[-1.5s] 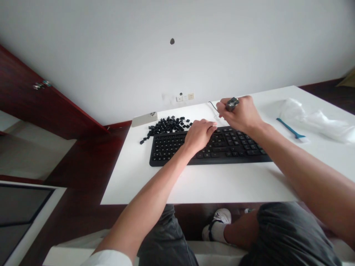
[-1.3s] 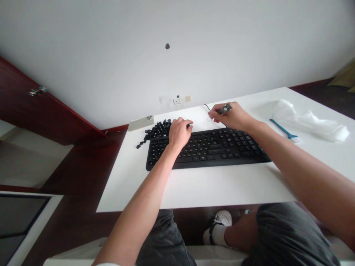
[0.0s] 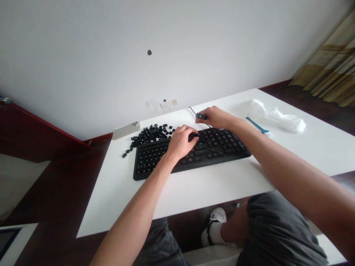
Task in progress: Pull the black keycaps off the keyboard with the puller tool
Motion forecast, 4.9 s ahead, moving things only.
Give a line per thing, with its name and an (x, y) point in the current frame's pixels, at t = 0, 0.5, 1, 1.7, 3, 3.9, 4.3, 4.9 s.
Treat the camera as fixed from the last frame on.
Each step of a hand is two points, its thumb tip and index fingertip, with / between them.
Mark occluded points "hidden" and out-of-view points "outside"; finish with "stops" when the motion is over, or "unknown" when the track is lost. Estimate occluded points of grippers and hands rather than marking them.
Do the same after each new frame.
dark gray keycap puller: (202, 116) (199, 122) (201, 113) (206, 107) (211, 117) (198, 123) (197, 124) (196, 125)
left hand: (197, 137)/(198, 134) (197, 136)/(200, 136) (200, 134)/(199, 133) (193, 128)/(192, 132) (197, 136)/(198, 135) stops
right hand: (197, 121)/(203, 124) (197, 125)/(200, 128) (199, 119)/(202, 121) (190, 111)/(194, 124) (203, 128)/(204, 129) (201, 130)/(204, 130) (200, 133)/(205, 132) (198, 134)/(203, 132)

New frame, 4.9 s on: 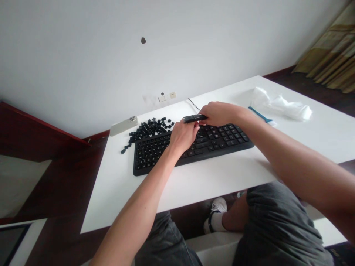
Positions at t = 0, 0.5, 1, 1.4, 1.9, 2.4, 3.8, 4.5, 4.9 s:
dark gray keycap puller: (195, 117) (194, 118) (191, 120) (192, 119) (192, 120) (193, 118) (201, 101) stops
left hand: (197, 126)/(197, 126) (197, 127)/(196, 127) (196, 127)/(194, 128) (200, 127)/(198, 124) (204, 126)/(200, 132) (205, 124)/(201, 129) (163, 120)/(165, 121) (206, 149)/(205, 124) (210, 165)/(211, 128)
right hand: (198, 126)/(203, 125) (200, 125)/(203, 125) (199, 121)/(200, 119) (197, 121)/(201, 120) (201, 121)/(203, 121) (201, 122)/(205, 124) (203, 105)/(205, 107) (203, 106)/(204, 108) (201, 104)/(201, 107)

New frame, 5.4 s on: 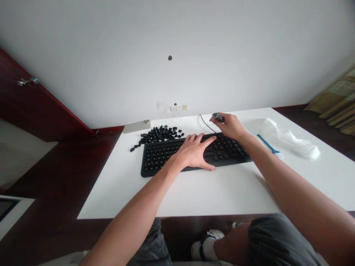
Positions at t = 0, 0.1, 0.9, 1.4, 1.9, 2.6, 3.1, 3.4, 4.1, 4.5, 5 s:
dark gray keycap puller: (219, 117) (223, 114) (217, 116) (222, 122) (222, 123) (229, 122) (227, 123) (227, 125) (221, 129) (217, 126) (215, 130)
left hand: (214, 169)/(216, 136) (214, 166)/(213, 134) (205, 136)/(204, 139) (202, 134)/(199, 137) (204, 138)/(202, 140) (210, 149)/(207, 146) (210, 150)/(207, 145) (209, 150)/(207, 145) (209, 150)/(206, 145) (209, 150)/(206, 144) (211, 148)/(208, 142)
right hand: (212, 120)/(213, 123) (213, 117)/(214, 123) (206, 121)/(204, 131) (206, 133)/(208, 136) (207, 136)/(204, 136) (214, 137)/(216, 137) (214, 138)/(215, 139) (214, 139)/(215, 139) (212, 140)/(211, 142) (209, 138)/(207, 138) (213, 139)/(219, 143)

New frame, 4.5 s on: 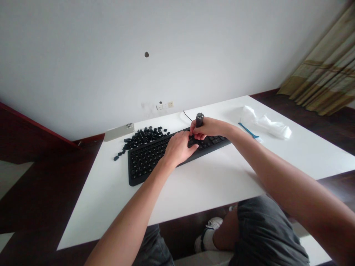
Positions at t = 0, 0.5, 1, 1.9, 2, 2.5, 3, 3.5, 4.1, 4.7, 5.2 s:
dark gray keycap puller: (199, 121) (198, 125) (192, 127) (189, 126) (188, 126) (211, 99) (203, 110) (203, 110) (202, 120) (204, 123) (207, 128)
left hand: (195, 145)/(192, 141) (197, 143)/(193, 137) (196, 145)/(196, 140) (199, 138)/(195, 136) (199, 138)/(195, 136) (198, 138)/(195, 128) (197, 139)/(194, 134) (193, 137)/(194, 133) (175, 129)/(177, 127) (195, 146)/(195, 144) (194, 143)/(194, 144)
right hand: (193, 134)/(192, 134) (198, 134)/(204, 137) (192, 136)/(202, 140) (189, 132)/(198, 135) (190, 132)/(199, 135) (197, 115)/(205, 123) (198, 117)/(204, 122) (199, 118)/(204, 123) (198, 132)/(205, 133) (199, 138)/(207, 138) (201, 140)/(206, 138)

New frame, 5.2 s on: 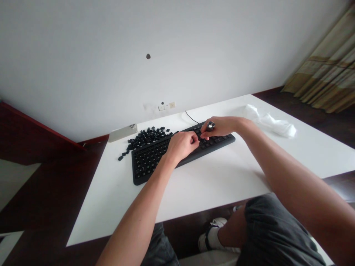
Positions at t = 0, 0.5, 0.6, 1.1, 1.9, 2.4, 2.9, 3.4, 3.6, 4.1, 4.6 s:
dark gray keycap puller: (210, 127) (207, 131) (204, 134) (204, 132) (200, 122) (205, 121) (205, 130) (202, 132) (200, 134) (202, 133) (198, 131)

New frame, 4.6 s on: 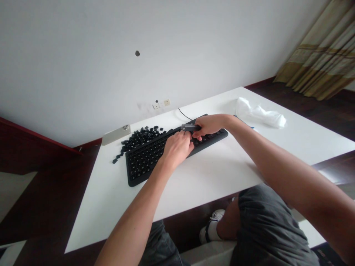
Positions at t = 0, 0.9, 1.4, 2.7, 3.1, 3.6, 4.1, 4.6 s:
dark gray keycap puller: (191, 128) (189, 128) (189, 127) (191, 126) (190, 126) (191, 126) (195, 118) (199, 105)
left hand: (189, 142)/(189, 141) (192, 142)/(197, 139) (198, 138)/(195, 138) (197, 139)/(195, 139) (197, 139)/(195, 138) (198, 138)/(194, 137) (194, 137)/(196, 135) (192, 144)/(188, 142)
right hand: (197, 138)/(202, 140) (194, 137)/(200, 140) (195, 136)/(202, 137) (197, 135)/(201, 137) (196, 134)/(201, 137) (196, 135)/(201, 136) (194, 133)/(203, 134) (194, 113)/(196, 118)

